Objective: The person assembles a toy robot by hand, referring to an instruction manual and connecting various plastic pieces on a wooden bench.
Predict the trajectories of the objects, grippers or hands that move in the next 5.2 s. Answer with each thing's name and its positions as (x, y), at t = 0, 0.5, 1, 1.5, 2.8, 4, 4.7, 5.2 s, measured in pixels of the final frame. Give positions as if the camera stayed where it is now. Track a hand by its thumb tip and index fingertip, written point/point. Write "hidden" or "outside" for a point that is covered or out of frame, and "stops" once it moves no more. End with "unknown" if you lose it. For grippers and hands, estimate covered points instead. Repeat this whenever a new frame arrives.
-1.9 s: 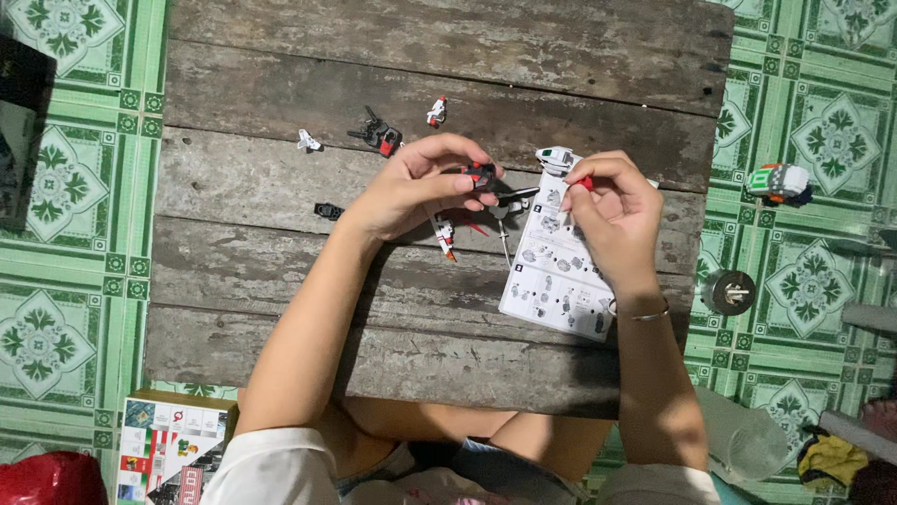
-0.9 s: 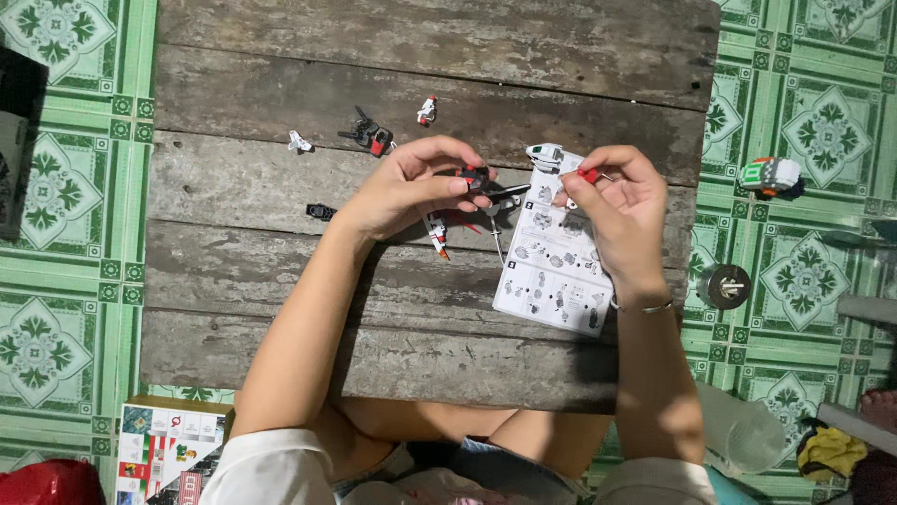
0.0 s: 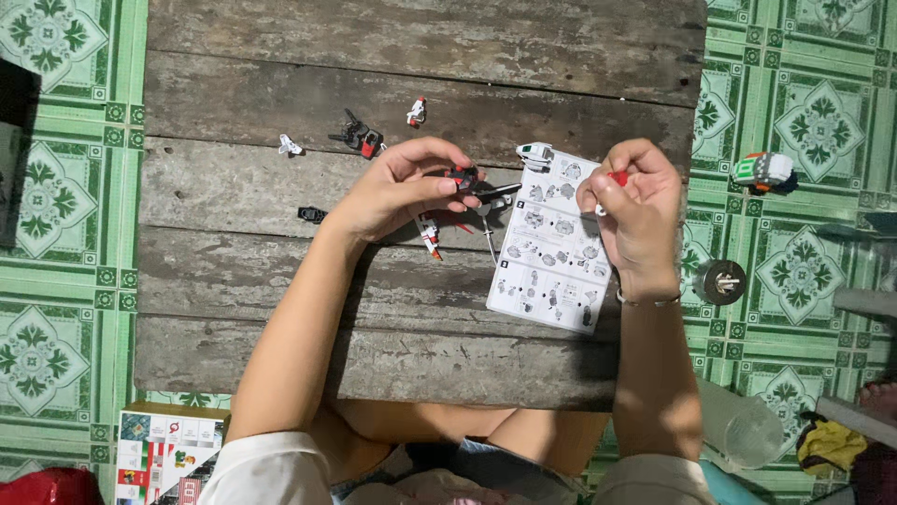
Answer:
red and white robot limb piece: (615, 182) (609, 179) (608, 168) (606, 155) (555, 170) (573, 152) (568, 157) (539, 178)
black robot torso with red dots: (464, 180) (465, 179) (466, 181) (465, 181) (472, 187) (562, 361) (531, 262) (498, 180)
left hand: (453, 187)/(465, 162) (452, 188)/(467, 162) (454, 188)/(468, 162) (454, 188)/(468, 163) (457, 206)/(472, 166) (546, 372)/(582, 349) (525, 281)/(553, 261) (488, 196)/(498, 155)
right hand: (591, 175)/(616, 169) (591, 175)/(599, 172) (617, 146)/(598, 130) (606, 149)/(575, 124) (557, 183)/(559, 156) (574, 162)/(573, 138) (570, 166)/(572, 143) (538, 193)/(553, 170)

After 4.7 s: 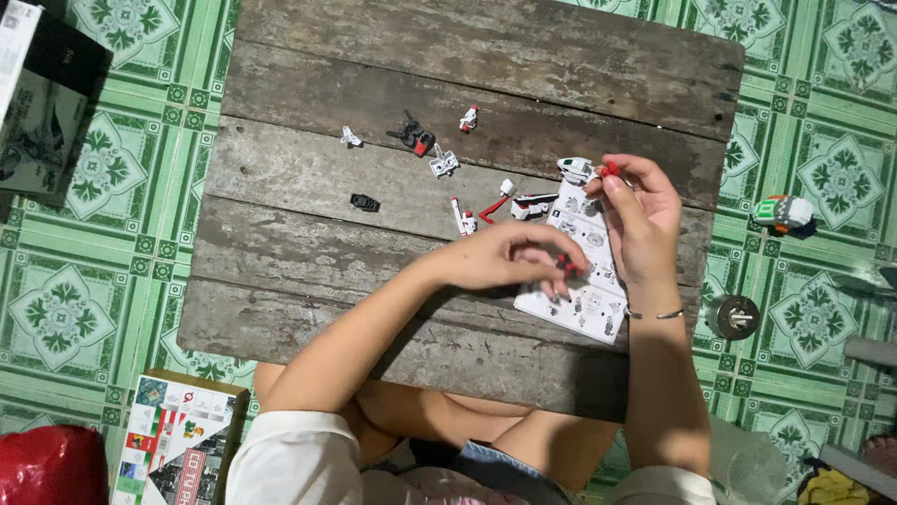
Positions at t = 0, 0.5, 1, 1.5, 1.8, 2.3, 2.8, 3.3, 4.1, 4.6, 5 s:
red and white robot limb piece: (607, 173) (580, 188) (565, 192) (561, 189) (587, 178) (606, 174) (583, 178) (572, 190) (572, 200) (566, 198) (563, 199)
black robot torso with red dots: (566, 264) (544, 186) (544, 191) (542, 191) (546, 190) (548, 200) (547, 197) (550, 199) (547, 202) (540, 187) (537, 187)
left hand: (559, 281)/(587, 265) (532, 198)/(544, 163) (533, 207)/(539, 168) (533, 210)/(538, 169) (535, 208)/(541, 168) (537, 215)/(545, 175) (543, 216)/(552, 177) (546, 212)/(558, 178) (535, 199)/(555, 172) (526, 181)/(547, 174) (526, 177)/(539, 186)
right hand: (609, 181)/(612, 160) (577, 202)/(594, 182) (567, 203)/(581, 190) (561, 203)/(573, 189) (588, 190)/(583, 162) (607, 188)/(588, 159) (585, 193)/(578, 167) (575, 199)/(578, 180) (569, 206)/(579, 190) (564, 207)/(577, 193) (562, 209)/(574, 195)

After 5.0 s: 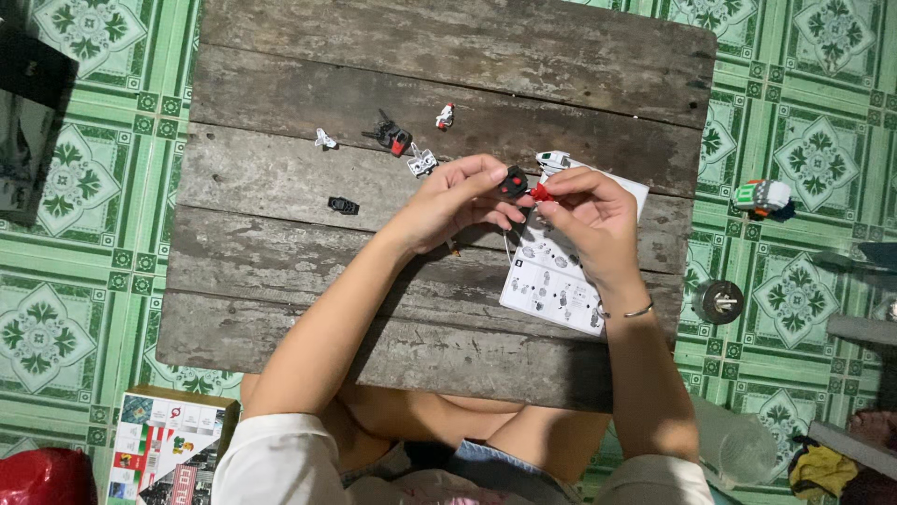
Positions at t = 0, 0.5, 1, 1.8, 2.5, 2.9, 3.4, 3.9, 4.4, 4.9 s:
red and white robot limb piece: (541, 194) (552, 183) (568, 166) (561, 167) (540, 187) (538, 193) (540, 192) (526, 187) stops
black robot torso with red dots: (513, 182) (486, 146) (388, 186) (379, 197) stops
black pronged robot piece: (385, 132) (385, 132) (385, 132) (385, 127) (514, 187) (518, 190) (519, 189) (514, 180) (521, 174) (518, 172)
left hand: (503, 173)/(517, 181) (482, 165)/(480, 135) (400, 202)/(377, 173) (375, 134)/(375, 132) (494, 190)/(506, 173) (493, 187)/(505, 177) (501, 194)/(504, 174) (511, 202)/(513, 165) (522, 197)/(513, 162) (518, 189)/(512, 153)
right hand: (541, 203)/(552, 189) (549, 193)/(558, 178) (567, 176)/(580, 161) (563, 178)/(573, 164) (539, 199)/(539, 182) (538, 202)/(547, 186) (540, 200)/(551, 186) (524, 199)/(540, 190) (530, 193)/(537, 186) (519, 198)/(543, 178)

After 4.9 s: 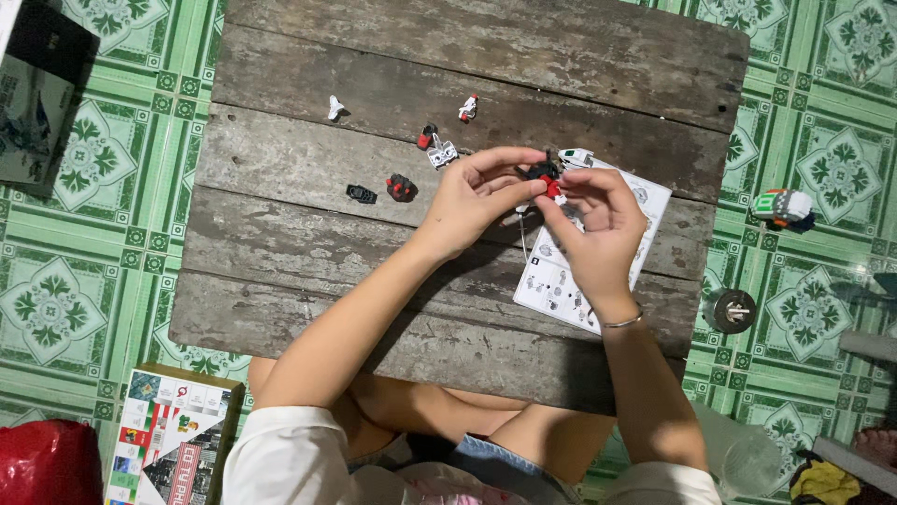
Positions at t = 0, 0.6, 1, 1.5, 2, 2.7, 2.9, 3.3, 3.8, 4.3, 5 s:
black pronged robot piece: (542, 170) (542, 170) (550, 176) (545, 184) (553, 177) (554, 171) (551, 168) (556, 184) (550, 190) (544, 195) (551, 168)
left hand: (541, 187)/(536, 150) (542, 187)/(542, 148) (556, 202)/(549, 151) (552, 199)/(557, 169) (554, 199)/(560, 164) (548, 186)/(556, 164) (540, 177)/(547, 155) (536, 179)/(549, 169) (544, 194)/(549, 182) (544, 185)/(543, 170) (548, 187)/(540, 154)
right hand: (541, 196)/(567, 177) (547, 199)/(561, 185) (556, 195)/(564, 176) (551, 201)/(560, 183) (559, 198)/(567, 182) (544, 213)/(557, 194) (541, 212)/(564, 182) (544, 203)/(571, 172) (542, 208)/(550, 189) (546, 198)/(549, 185) (548, 200)/(555, 188)

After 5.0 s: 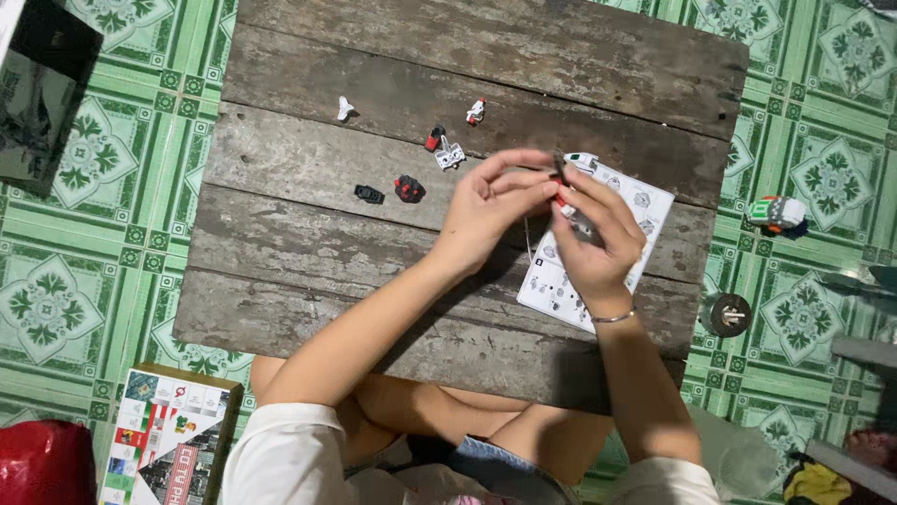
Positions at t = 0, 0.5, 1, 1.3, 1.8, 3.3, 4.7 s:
red and white robot limb piece: (563, 202) (562, 190) (560, 187) (567, 186) (595, 173) (608, 165) (584, 171)
black pronged robot piece: (558, 171) (556, 176) (545, 178) (545, 180) (487, 128) (397, 146) (397, 146)
white, black and red long robot piece: hidden hidden hidden hidden (538, 203) (541, 172) (549, 176)
left hand: (555, 190)/(547, 158) (543, 180)/(548, 163) (531, 170)/(536, 157) (534, 169)/(541, 161) (472, 126)/(478, 111) (516, 169)/(541, 162) (542, 192)/(543, 151)
right hand: (555, 203)/(562, 191) (560, 195)/(570, 185) (556, 196)/(567, 189) (562, 197)/(577, 187) (590, 186)/(602, 176) (607, 173)/(618, 162) (584, 182)/(596, 170)

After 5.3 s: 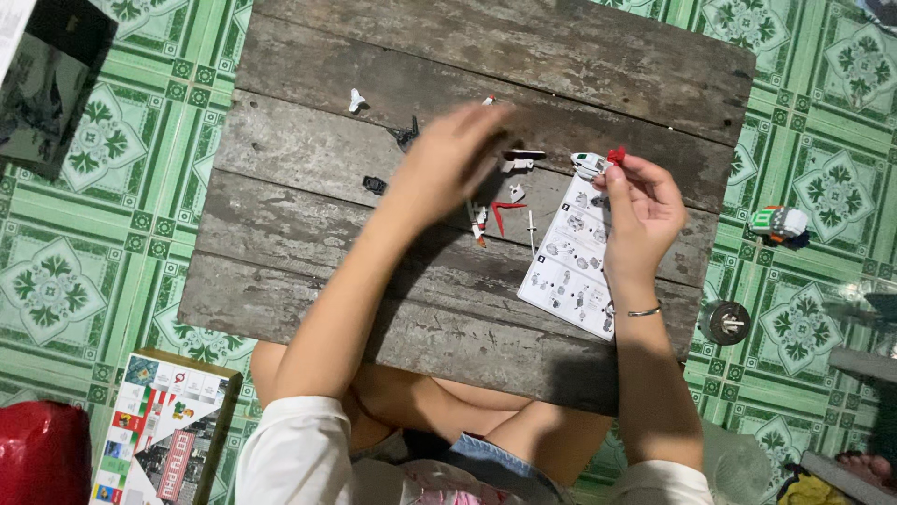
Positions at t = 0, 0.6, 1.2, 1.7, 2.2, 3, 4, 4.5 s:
red and white robot limb piece: (615, 157) (612, 159) (558, 185) (567, 182) (593, 191) (574, 187) (574, 176) (575, 179)
white square robot waist piece: (456, 146) (455, 141) (537, 183) (542, 176) (573, 191) (567, 186) (562, 171) (564, 180)
left hand: (494, 151)/(509, 111) (448, 154)/(453, 133) (525, 193)/(542, 164) (525, 178)/(538, 164) (550, 200)/(552, 206) (552, 196)/(555, 195) (563, 188)/(567, 149) (558, 186)/(573, 166)
right hand: (614, 169)/(625, 161) (609, 170)/(620, 162) (559, 195)/(571, 184) (563, 193)/(575, 180) (590, 205)/(597, 192) (576, 196)/(586, 179) (575, 184)/(587, 169) (572, 191)/(581, 178)

